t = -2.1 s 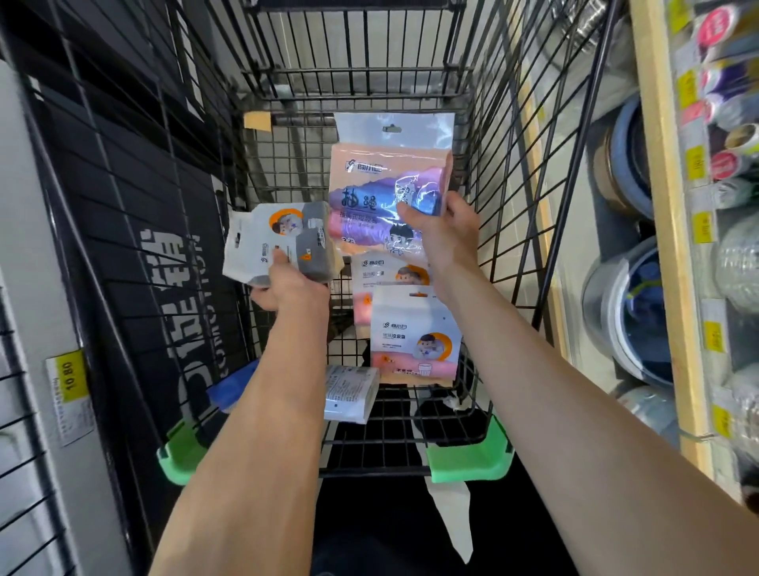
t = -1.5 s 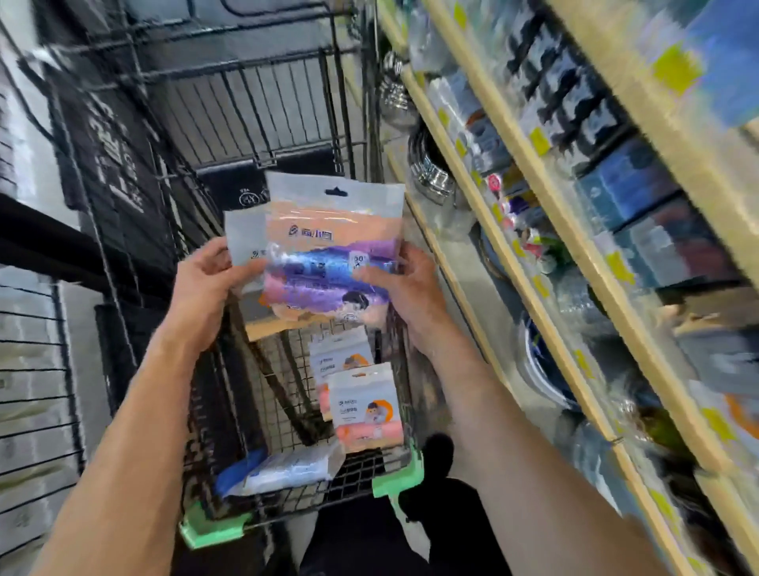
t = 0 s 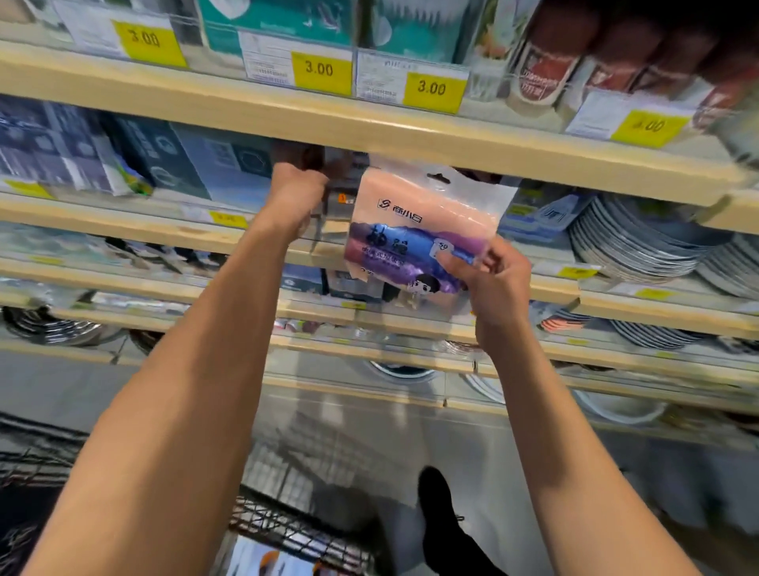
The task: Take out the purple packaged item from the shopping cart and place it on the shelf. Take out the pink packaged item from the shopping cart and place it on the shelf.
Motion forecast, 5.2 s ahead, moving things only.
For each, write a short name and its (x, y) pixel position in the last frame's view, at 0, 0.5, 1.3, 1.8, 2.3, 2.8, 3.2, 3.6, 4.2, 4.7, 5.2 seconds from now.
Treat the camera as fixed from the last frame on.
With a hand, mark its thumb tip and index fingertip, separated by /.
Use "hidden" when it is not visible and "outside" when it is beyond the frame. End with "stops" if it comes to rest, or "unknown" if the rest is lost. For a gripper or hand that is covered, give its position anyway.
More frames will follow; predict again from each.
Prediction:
purple and peach garbage bag package: (425, 235) (391, 205) (372, 191) (368, 193) (357, 190) (349, 191) stops
white and pink package: (296, 568) (296, 568) (296, 568) (296, 568) (296, 568) (296, 568) (296, 568) (296, 568) (309, 574) outside outside
white and pink package: (255, 558) (255, 558) (255, 558) (255, 558) (255, 558) (255, 558) (255, 558) (255, 558) (255, 558) (261, 556) outside
left hand: (325, 184)/(318, 173) (303, 178)/(310, 193) (332, 211)/(315, 185) (328, 212)/(311, 201) (310, 204)/(303, 206) (276, 247)/(271, 242) (99, 499)/(109, 496) outside outside outside outside
right hand: (438, 259)/(447, 237) (410, 220)/(426, 212) (397, 189)/(410, 183) (446, 206)/(433, 157) (376, 195)/(416, 220) (327, 252)/(365, 249) (116, 492)/(144, 485) outside outside/(334, 555) outside/(314, 565) outside

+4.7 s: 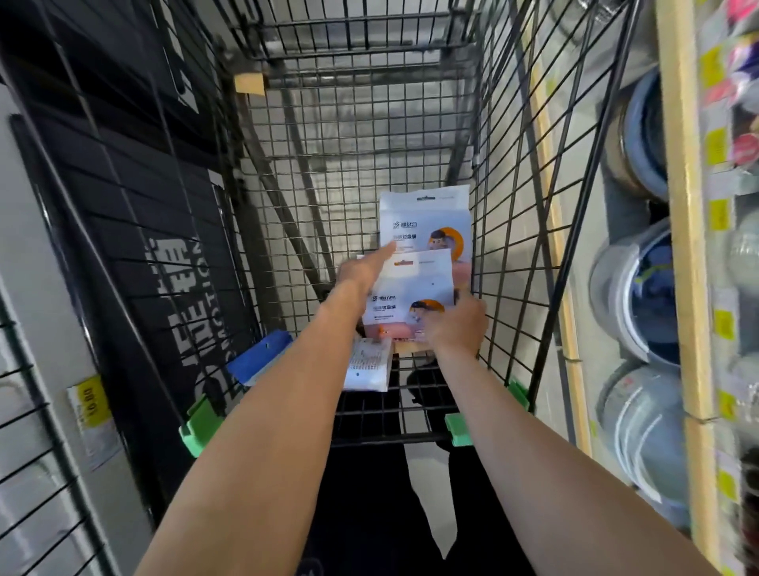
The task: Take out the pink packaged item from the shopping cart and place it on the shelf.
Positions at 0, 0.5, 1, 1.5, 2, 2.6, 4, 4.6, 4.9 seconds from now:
white and pink package: (409, 297) (383, 263) (504, 0) hidden hidden hidden hidden hidden hidden
white and pink package: (425, 228) (381, 172) outside hidden hidden hidden hidden hidden hidden
left hand: (397, 240)/(368, 268) (342, 202)/(340, 192) (325, 62)/outside unknown
right hand: (421, 310)/(444, 296) (390, 281)/(421, 281) (537, 96)/(582, 62) unknown

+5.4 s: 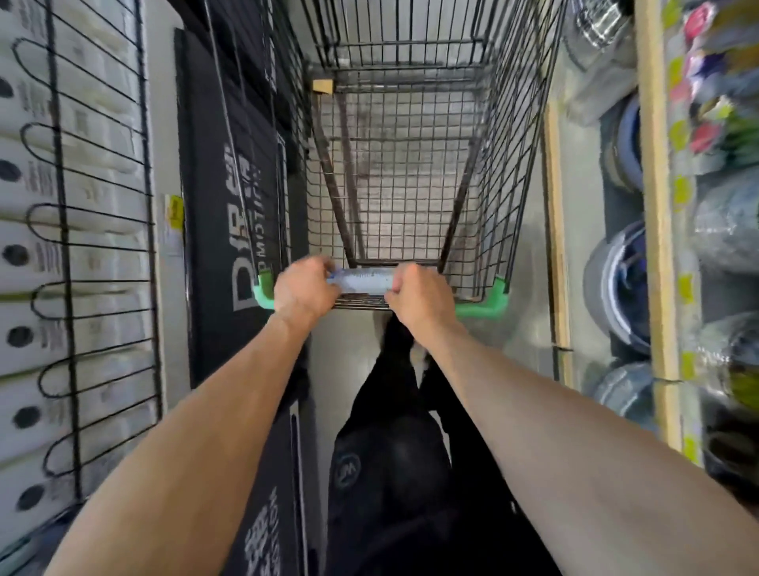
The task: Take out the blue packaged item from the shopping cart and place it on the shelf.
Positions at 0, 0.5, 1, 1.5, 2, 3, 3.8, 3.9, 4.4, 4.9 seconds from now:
blue and white garbage bag package: (359, 280) (359, 280) (359, 280) (360, 413) (364, 387) outside outside outside outside outside
black wire shopping cart with green corners: (397, 154) (399, 251) (385, 333) (372, 351) (504, 225) stops
left hand: (341, 284)/(336, 273) (359, 362)/(353, 349) (323, 435)/(334, 406) (338, 453)/(349, 418) (331, 411)/(345, 396) outside outside unknown
right hand: (390, 292)/(396, 288) (395, 373)/(408, 364) (401, 443)/(409, 432) (404, 470)/(415, 458) (382, 428)/(398, 374) outside unknown

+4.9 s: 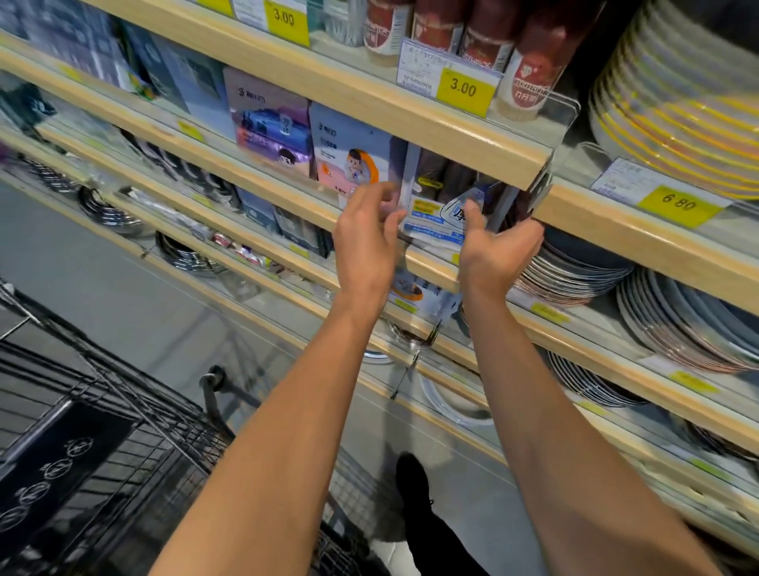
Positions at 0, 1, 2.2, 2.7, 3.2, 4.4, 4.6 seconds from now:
white and pink package: (350, 154) (350, 154) (364, 167) (368, 174) (351, 163) (334, 151) (334, 151)
blue and white garbage bag package: (448, 200) (460, 213) (474, 218) stops
left hand: (402, 207)/(393, 184) (433, 201)/(428, 210) (357, 161)/(339, 128) (356, 172)/(357, 132) (323, 187)/(343, 146) (255, 130)/(243, 116) (325, 168)/(339, 155)
right hand: (467, 199)/(514, 212) (469, 204)/(520, 213) (391, 186)/(401, 190) (399, 205)/(402, 204) (378, 204)/(394, 164) (314, 164)/(317, 144) (351, 194)/(363, 169)

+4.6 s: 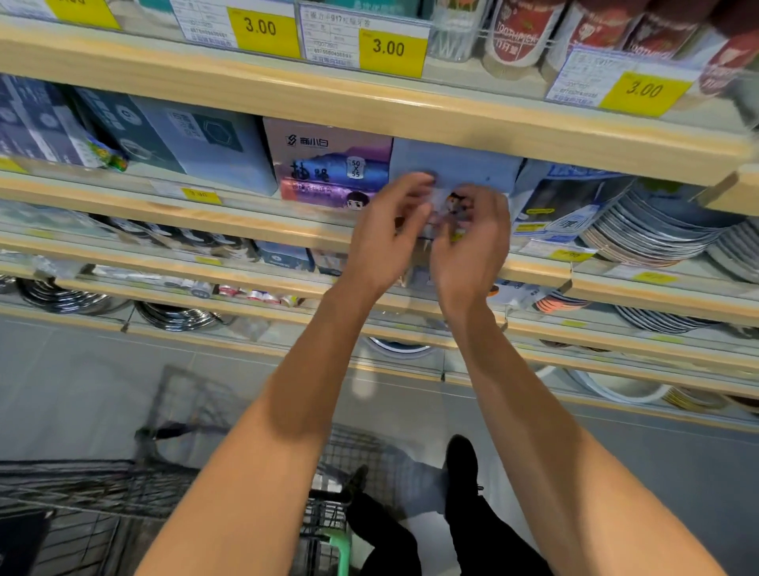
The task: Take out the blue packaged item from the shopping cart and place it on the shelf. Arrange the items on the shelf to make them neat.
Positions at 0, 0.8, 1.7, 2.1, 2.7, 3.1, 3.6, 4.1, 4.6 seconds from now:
blue and white garbage bag package: (563, 204) (562, 205) (570, 210) (585, 212) hidden hidden hidden hidden hidden
black wire shopping cart with green corners: (119, 517) (119, 517) (119, 517) (119, 517) (119, 517) outside outside outside outside
left hand: (423, 206)/(431, 185) (561, 175)/(525, 158) (525, 182)/(524, 192) (459, 210)/(450, 195) (143, 330)/(150, 333) outside outside outside outside
right hand: (451, 225)/(457, 193) (604, 216)/(606, 200) (605, 227)/(605, 223) (465, 234)/(459, 234) (167, 344)/(174, 350) (204, 573)/(209, 538) (206, 526)/(204, 515) (68, 485)/(67, 481) outside

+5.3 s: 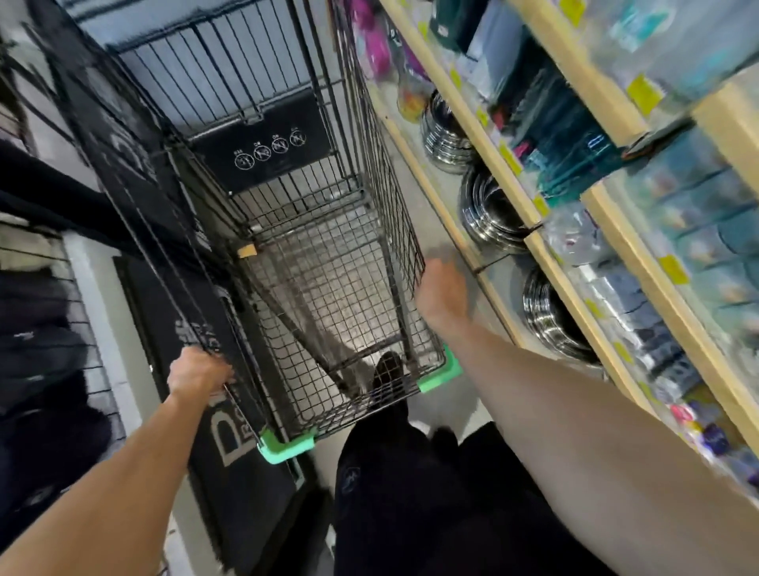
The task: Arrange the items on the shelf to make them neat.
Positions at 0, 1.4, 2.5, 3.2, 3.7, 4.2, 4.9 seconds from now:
black wire shopping cart with green corners: (302, 249) (268, 162) stops
clear pack of plastic cups with teal label: hidden outside outside outside outside outside (709, 14)
left hand: (223, 373)/(212, 374) outside outside outside (632, 23)/(611, 1) outside (650, 11)/(639, 7)
right hand: (435, 278)/(425, 285) outside outside outside (714, 23)/outside outside outside

